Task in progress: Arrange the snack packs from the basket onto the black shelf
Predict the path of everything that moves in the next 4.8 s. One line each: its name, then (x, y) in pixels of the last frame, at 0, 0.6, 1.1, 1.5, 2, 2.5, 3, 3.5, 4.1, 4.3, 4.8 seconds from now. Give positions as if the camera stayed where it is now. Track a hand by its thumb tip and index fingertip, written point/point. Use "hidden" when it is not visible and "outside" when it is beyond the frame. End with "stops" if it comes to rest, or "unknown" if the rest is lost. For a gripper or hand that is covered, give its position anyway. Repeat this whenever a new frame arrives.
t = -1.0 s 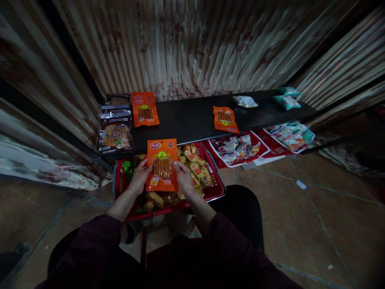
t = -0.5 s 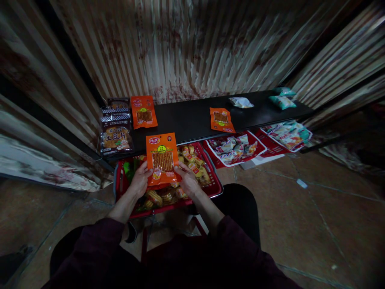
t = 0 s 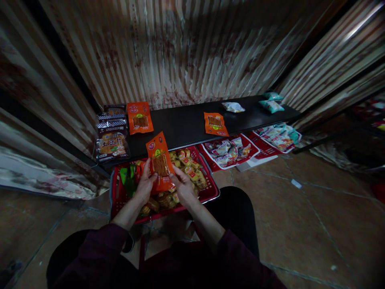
orange snack stick pack: (160, 163) (155, 162) (151, 166) (150, 170) (155, 173) (158, 170) (159, 170) (156, 169) (164, 166) (166, 169) (168, 172)
left hand: (159, 173)/(150, 158) (150, 167)/(157, 165) (142, 165)/(152, 164) (139, 163)/(146, 162) (147, 167)/(153, 166) (150, 172)/(152, 166) (147, 167)/(156, 166) (144, 164)/(154, 162) (148, 166)/(161, 166) (159, 177)/(165, 170) (166, 183)/(167, 172)
right hand: (169, 173)/(166, 166) (157, 185)/(155, 172) (149, 197)/(145, 181) (171, 176)/(171, 170) (171, 176)/(168, 174) (174, 174)/(172, 172) (175, 173)/(173, 171) (169, 179)/(166, 168) (172, 176)/(164, 170) (174, 176)/(163, 171) (173, 177)/(166, 175)

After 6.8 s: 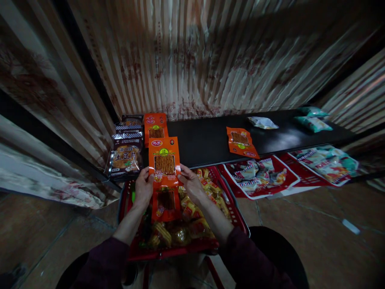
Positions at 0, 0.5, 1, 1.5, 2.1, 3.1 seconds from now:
orange snack stick pack: (164, 161) (162, 152) (159, 143) stops
left hand: (154, 174)/(153, 168) (151, 164)/(148, 152) (153, 155)/(150, 149) (155, 153)/(152, 148) (157, 154)/(153, 149) (157, 156)/(153, 151)
right hand: (176, 175)/(175, 165) (173, 163)/(173, 154) (170, 154)/(169, 145) (168, 151)/(167, 143) (169, 151)/(169, 141) (168, 152)/(164, 146)

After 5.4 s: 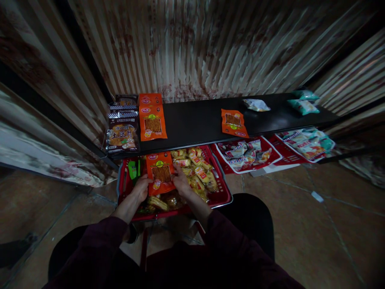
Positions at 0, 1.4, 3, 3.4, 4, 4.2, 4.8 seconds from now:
orange snack stick pack: (161, 173) (164, 180) (169, 172) (165, 174) (162, 169) (161, 172) (164, 173)
left hand: (155, 183)/(154, 175) (148, 165)/(150, 165) (160, 173)/(156, 160) (160, 170)/(165, 165) (158, 169)/(163, 168) stops
right hand: (172, 176)/(169, 164) (178, 186)/(176, 179) (180, 197)/(175, 170) (168, 198)/(167, 171) (155, 206)/(155, 180) (170, 189)/(169, 175) (180, 174)/(178, 172)

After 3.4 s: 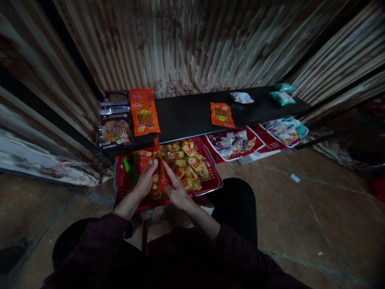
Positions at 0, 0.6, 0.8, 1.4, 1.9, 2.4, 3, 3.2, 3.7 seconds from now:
orange snack stick pack: (160, 163) (158, 159) (157, 162) (160, 163) (161, 164) (160, 162) (156, 159) (156, 156) (170, 163)
left hand: (156, 160)/(160, 156) (154, 160)/(158, 160) (150, 159)/(157, 158) (152, 160)/(159, 158) (154, 160)/(160, 157) (151, 158)/(159, 156) (147, 156)/(157, 153) (144, 156)/(156, 154) (156, 165)/(163, 155)
right hand: (164, 186)/(162, 161) (153, 194)/(152, 171) (166, 177)/(164, 165) (174, 163)/(172, 162) (175, 161)/(174, 161) (175, 165)/(173, 155) (165, 174)/(165, 159) (159, 180)/(166, 158) (169, 172)/(171, 155)

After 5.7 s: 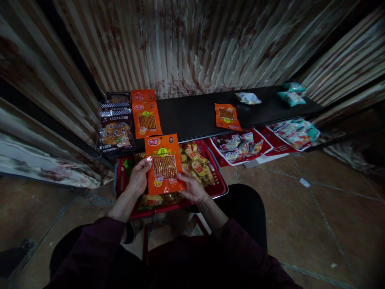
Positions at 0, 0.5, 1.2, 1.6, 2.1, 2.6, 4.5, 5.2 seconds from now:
orange snack stick pack: (164, 164) (163, 162) (169, 158) (167, 157) (167, 157) (166, 156) (165, 146) (160, 132)
left hand: (154, 163)/(152, 160) (153, 162)/(151, 159) (163, 170)/(161, 159) (162, 169)/(160, 160) (161, 168)/(159, 160) (160, 166)/(158, 159) (159, 155)/(156, 150) (150, 141)/(144, 132)
right hand: (177, 178)/(172, 171) (175, 180)/(172, 165) (178, 176)/(177, 161) (178, 175)/(176, 162) (178, 175)/(176, 162) (178, 168)/(175, 163) (178, 150)/(175, 151) (171, 136)/(170, 136)

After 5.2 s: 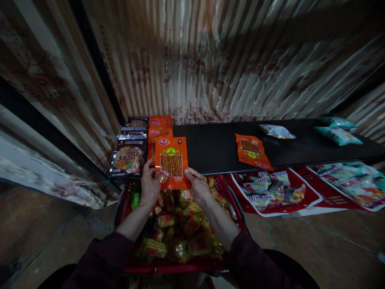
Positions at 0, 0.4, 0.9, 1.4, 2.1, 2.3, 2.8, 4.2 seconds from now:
orange snack stick pack: (171, 163) (168, 157) (165, 149) (163, 146) stops
left hand: (160, 172)/(154, 161) (156, 169)/(157, 158) (155, 161)/(154, 150) (157, 156)/(152, 149) (157, 155)/(151, 149) (157, 156)/(151, 150) (162, 159)/(154, 150) (163, 165)/(163, 156)

